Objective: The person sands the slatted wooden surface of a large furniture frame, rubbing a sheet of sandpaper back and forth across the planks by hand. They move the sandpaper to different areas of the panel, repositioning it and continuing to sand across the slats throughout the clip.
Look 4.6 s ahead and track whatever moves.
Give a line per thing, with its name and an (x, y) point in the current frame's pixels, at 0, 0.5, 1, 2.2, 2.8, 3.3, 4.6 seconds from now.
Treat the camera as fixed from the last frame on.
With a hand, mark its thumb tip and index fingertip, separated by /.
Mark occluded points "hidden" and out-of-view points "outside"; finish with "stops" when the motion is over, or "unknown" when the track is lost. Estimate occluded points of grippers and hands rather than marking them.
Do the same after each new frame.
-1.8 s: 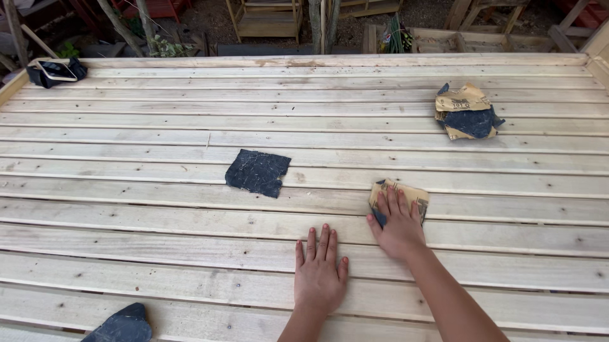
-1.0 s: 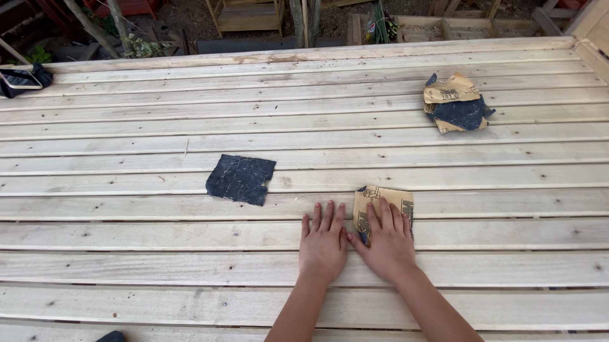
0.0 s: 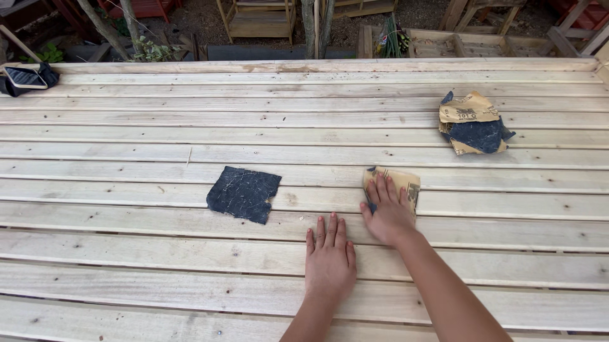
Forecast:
tan-backed folded sandpaper sheet: (391, 194) (400, 229) (413, 301) (394, 187) (412, 256) (407, 245) (390, 219)
left hand: (350, 242)/(339, 217) (354, 221)/(340, 198) (347, 234)/(328, 209) (348, 232)/(329, 207) (349, 233)/(329, 208) (348, 231)/(330, 206) (361, 245)/(357, 221)
right hand: (361, 202)/(372, 178) (371, 244)/(377, 213) (377, 315)/(386, 276) (363, 193)/(376, 173) (378, 270)/(389, 236) (374, 259)/(386, 224) (362, 232)/(369, 202)

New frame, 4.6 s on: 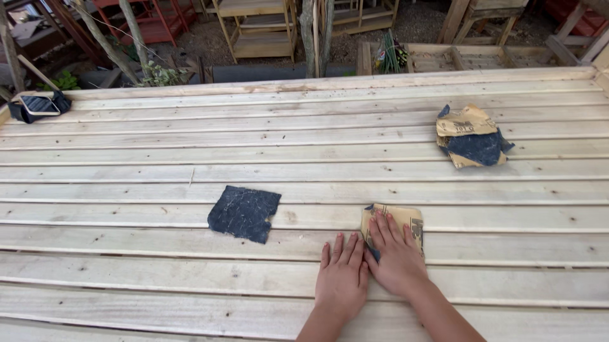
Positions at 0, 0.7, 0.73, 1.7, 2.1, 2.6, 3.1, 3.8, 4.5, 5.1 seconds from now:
tan-backed folded sandpaper sheet: (392, 235) (388, 283) (389, 285) (360, 218) (342, 323) (362, 224) (367, 237) (341, 310) (344, 307) (362, 282)
left hand: (363, 262)/(358, 237) (383, 324)/(379, 308) (386, 327)/(383, 308) (396, 219)/(383, 191) (388, 322)/(378, 288) (400, 227)/(386, 202) (404, 246)/(398, 219) (381, 314)/(379, 291) (389, 317)/(381, 284) (404, 291)/(398, 257)
right hand: (365, 248)/(370, 218) (402, 323)/(392, 304) (406, 322)/(394, 302) (404, 265)/(410, 240) (403, 268)/(409, 243) (411, 254)/(421, 235) (411, 257)/(421, 240) (404, 258)/(415, 235) (407, 252)/(417, 230) (409, 245)/(420, 225)

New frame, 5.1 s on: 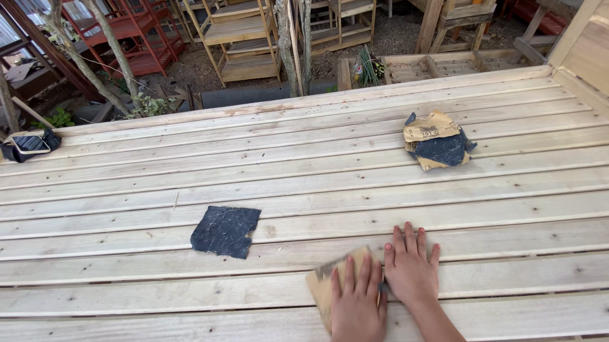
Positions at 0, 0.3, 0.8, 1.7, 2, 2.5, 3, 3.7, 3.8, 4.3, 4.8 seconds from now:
tan-backed folded sandpaper sheet: (344, 286) (344, 278) (334, 312) (311, 302) (314, 224) (309, 267) (300, 324) (303, 301) (302, 301) (311, 283) (313, 232)
left hand: (385, 291)/(376, 258) (377, 286)/(370, 255) (373, 320)/(367, 284) (349, 305)/(340, 272) (347, 222)/(336, 201) (341, 272)/(332, 246) (348, 326)/(322, 291) (345, 302)/(325, 266) (345, 302)/(324, 268) (352, 288)/(332, 256) (349, 224)/(331, 202)

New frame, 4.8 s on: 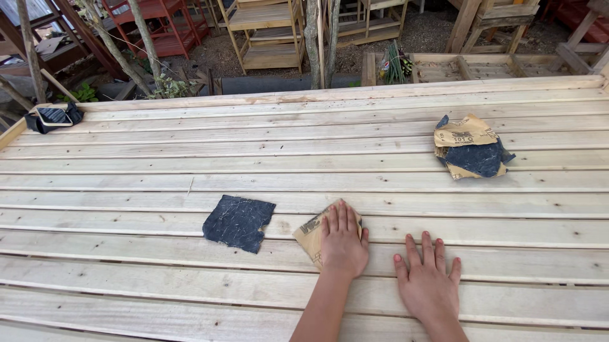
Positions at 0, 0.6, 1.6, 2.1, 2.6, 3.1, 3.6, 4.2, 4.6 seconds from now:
tan-backed folded sandpaper sheet: (328, 234) (348, 230) (370, 293) (371, 318) (372, 278) (379, 247) (342, 233) (326, 247) (309, 308)
left hand: (367, 230)/(349, 205) (386, 234)/(372, 207) (413, 308)/(396, 268) (419, 333)/(403, 289) (411, 297)/(397, 256) (413, 259)/(404, 222) (379, 233)/(365, 207) (359, 249)/(349, 223) (353, 311)/(340, 278)
right hand: (399, 257)/(411, 235) (406, 253)/(415, 235) (432, 252)/(433, 236) (427, 250)/(430, 235) (423, 250)/(428, 234) (421, 251)/(427, 235) (401, 255)/(411, 237) (400, 254)/(410, 235) (381, 255)/(394, 231)

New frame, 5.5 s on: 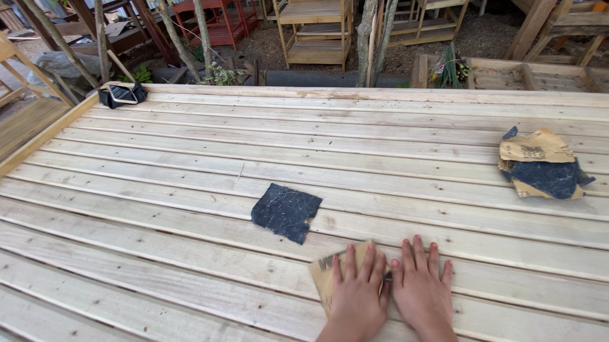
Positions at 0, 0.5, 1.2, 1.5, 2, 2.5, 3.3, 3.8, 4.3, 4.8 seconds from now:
tan-backed folded sandpaper sheet: (349, 276) (344, 316) (346, 308) (360, 234) (349, 293) (349, 303) (369, 331) (391, 250) (417, 247) (402, 311)
left hand: (386, 285)/(377, 252) (385, 322)/(379, 286) (389, 316)/(380, 276) (396, 235)/(385, 210) (387, 305)/(376, 269) (390, 317)/(378, 277) (413, 334)/(411, 304) (431, 260)/(422, 229) (460, 256)/(448, 224) (449, 330)/(435, 285)
right hand: (395, 263)/(408, 242) (399, 257)/(415, 238) (405, 256)/(421, 237) (406, 260)/(420, 239) (405, 260)/(419, 239) (406, 256)/(419, 237) (440, 275)/(453, 255) (452, 268)/(463, 249) (466, 267)/(474, 248) (469, 264)/(477, 247)

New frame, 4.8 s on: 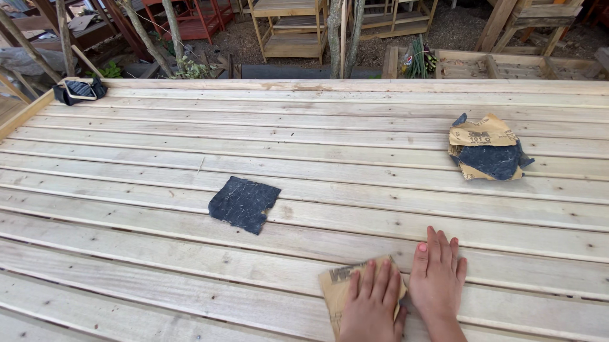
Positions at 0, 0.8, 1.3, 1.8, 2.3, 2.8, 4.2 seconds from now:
tan-backed folded sandpaper sheet: (363, 294) (377, 270) (347, 299) (361, 240) (368, 231) (319, 302) (344, 235)
left hand: (405, 309)/(393, 268) (415, 286)/(415, 252) (393, 313)/(390, 275) (397, 251)/(389, 220) (407, 237)/(399, 210) (360, 309)/(355, 269) (355, 265)/(354, 243)
right hand: (422, 245)/(431, 229) (433, 251)/(441, 232) (418, 249)/(430, 232) (405, 249)/(419, 233) (407, 251)/(419, 235) (398, 247)/(412, 231) (367, 268)/(366, 256)

